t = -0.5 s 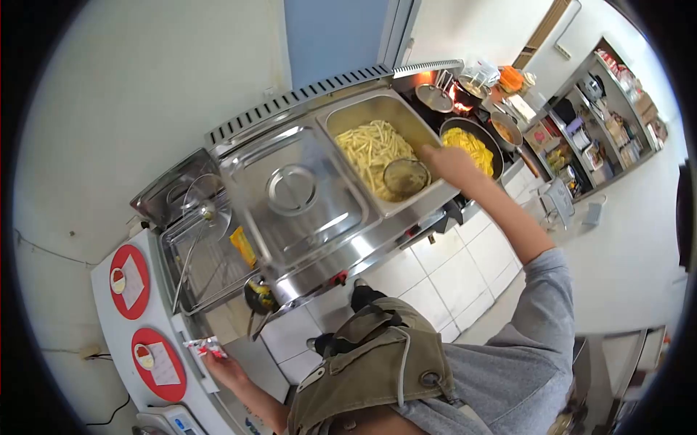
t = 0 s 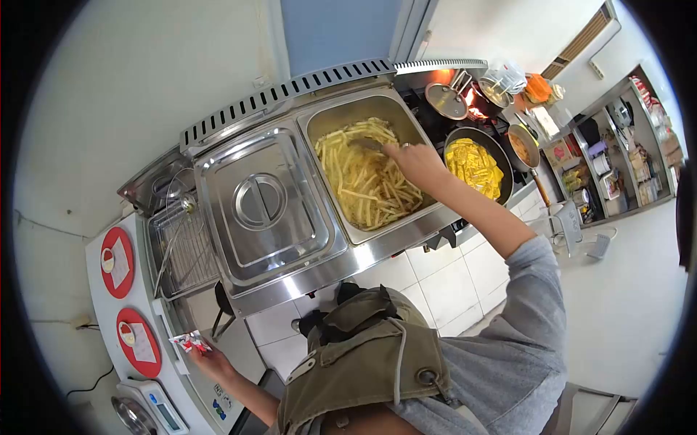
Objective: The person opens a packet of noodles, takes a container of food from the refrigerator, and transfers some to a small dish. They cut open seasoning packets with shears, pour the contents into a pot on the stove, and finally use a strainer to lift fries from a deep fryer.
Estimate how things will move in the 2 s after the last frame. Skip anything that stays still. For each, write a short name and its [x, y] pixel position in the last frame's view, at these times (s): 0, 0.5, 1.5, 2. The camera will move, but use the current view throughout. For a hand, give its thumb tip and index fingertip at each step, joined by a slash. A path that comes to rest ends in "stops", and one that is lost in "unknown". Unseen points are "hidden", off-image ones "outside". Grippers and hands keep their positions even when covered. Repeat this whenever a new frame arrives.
metal mesh strainer: [368, 148] [365, 121] [376, 210] [375, 167]
red and silver seasoning packet: [191, 341] [187, 350] [170, 351] [171, 361]
batch of pale french fries: [367, 174] [367, 181] [353, 176] [359, 187]
left hand: [190, 346]/[187, 337] [189, 355]/[183, 346] [171, 356]/[166, 347] [172, 365]/[167, 358]
right hand: [402, 158]/[396, 149] [405, 132]/[402, 124] [411, 203]/[406, 196] [406, 169]/[405, 161]

